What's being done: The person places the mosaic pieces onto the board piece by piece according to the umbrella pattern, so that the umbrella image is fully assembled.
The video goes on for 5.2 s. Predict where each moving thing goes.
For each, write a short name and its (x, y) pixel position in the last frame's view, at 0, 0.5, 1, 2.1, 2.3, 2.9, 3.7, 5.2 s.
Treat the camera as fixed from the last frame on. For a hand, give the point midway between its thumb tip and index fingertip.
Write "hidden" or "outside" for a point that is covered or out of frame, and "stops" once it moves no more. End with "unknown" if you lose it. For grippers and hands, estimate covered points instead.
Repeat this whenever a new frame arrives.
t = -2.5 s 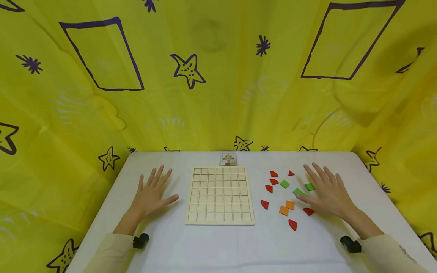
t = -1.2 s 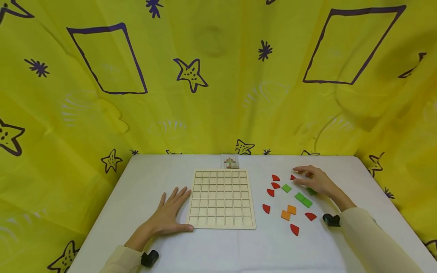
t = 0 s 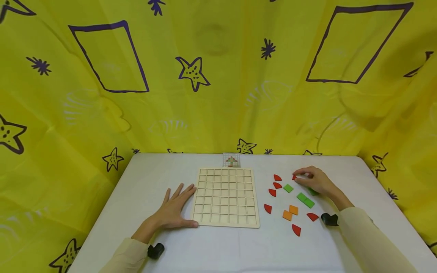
red triangle piece: (294, 177) (296, 177) (295, 172) (267, 166) (257, 166) (237, 168) (226, 173) (225, 179)
right hand: (298, 178) (300, 178) (299, 173) (271, 168) (261, 168) (241, 169) (230, 173) (228, 179)

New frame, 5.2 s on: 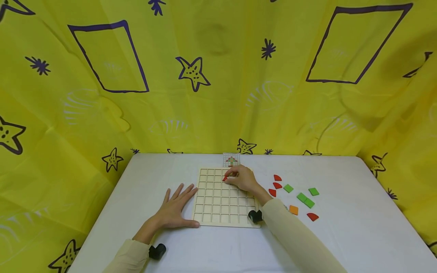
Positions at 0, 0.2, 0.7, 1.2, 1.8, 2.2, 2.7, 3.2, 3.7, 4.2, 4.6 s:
right hand: (228, 179) (227, 179) (228, 180) (229, 179) (243, 175) (260, 173) (275, 173) (281, 176) stops

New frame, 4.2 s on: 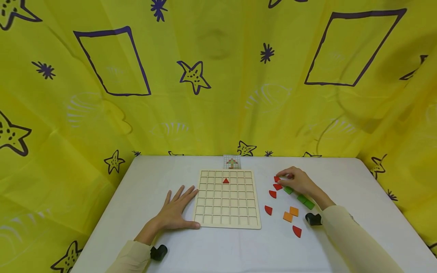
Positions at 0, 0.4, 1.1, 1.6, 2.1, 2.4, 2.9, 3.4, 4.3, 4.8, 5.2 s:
red quarter-circle piece: (277, 180) (276, 180) (277, 179) (278, 177) (272, 175) (268, 176) (252, 178) (239, 180) (233, 186) stops
right hand: (280, 180) (280, 180) (281, 180) (281, 178) (276, 178) (271, 178) (256, 180) (242, 183) (236, 187) stops

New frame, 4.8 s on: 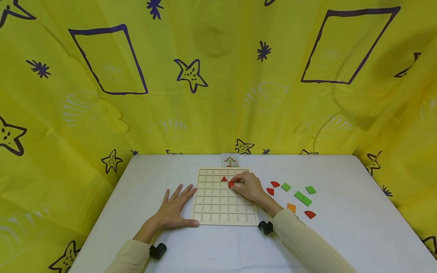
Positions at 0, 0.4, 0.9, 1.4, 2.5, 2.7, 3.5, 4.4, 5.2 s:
right hand: (233, 185) (233, 185) (233, 185) (236, 185) (274, 181) (276, 181) (278, 184) stops

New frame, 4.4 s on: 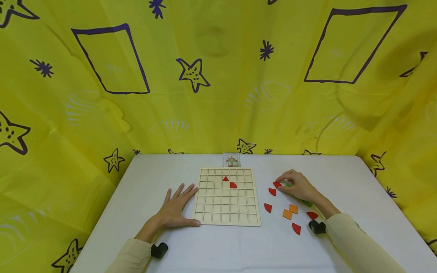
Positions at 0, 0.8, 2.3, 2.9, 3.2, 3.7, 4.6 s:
red quarter-circle piece: (277, 184) (277, 184) (269, 183) (255, 186) (248, 189) (243, 190) (241, 192)
right hand: (280, 186) (280, 186) (273, 186) (259, 189) (251, 191) (245, 192) (244, 193)

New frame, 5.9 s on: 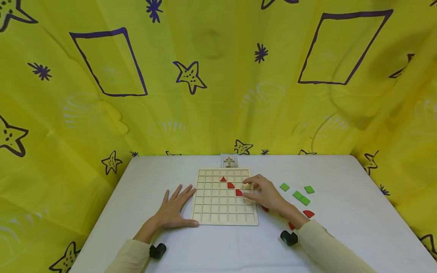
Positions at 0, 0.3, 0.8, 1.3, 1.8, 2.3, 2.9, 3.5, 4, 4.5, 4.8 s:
right hand: (246, 190) (256, 188) (281, 183) (306, 182) (312, 185) (313, 188) (313, 191) (313, 191) (313, 191) (315, 190) (311, 187)

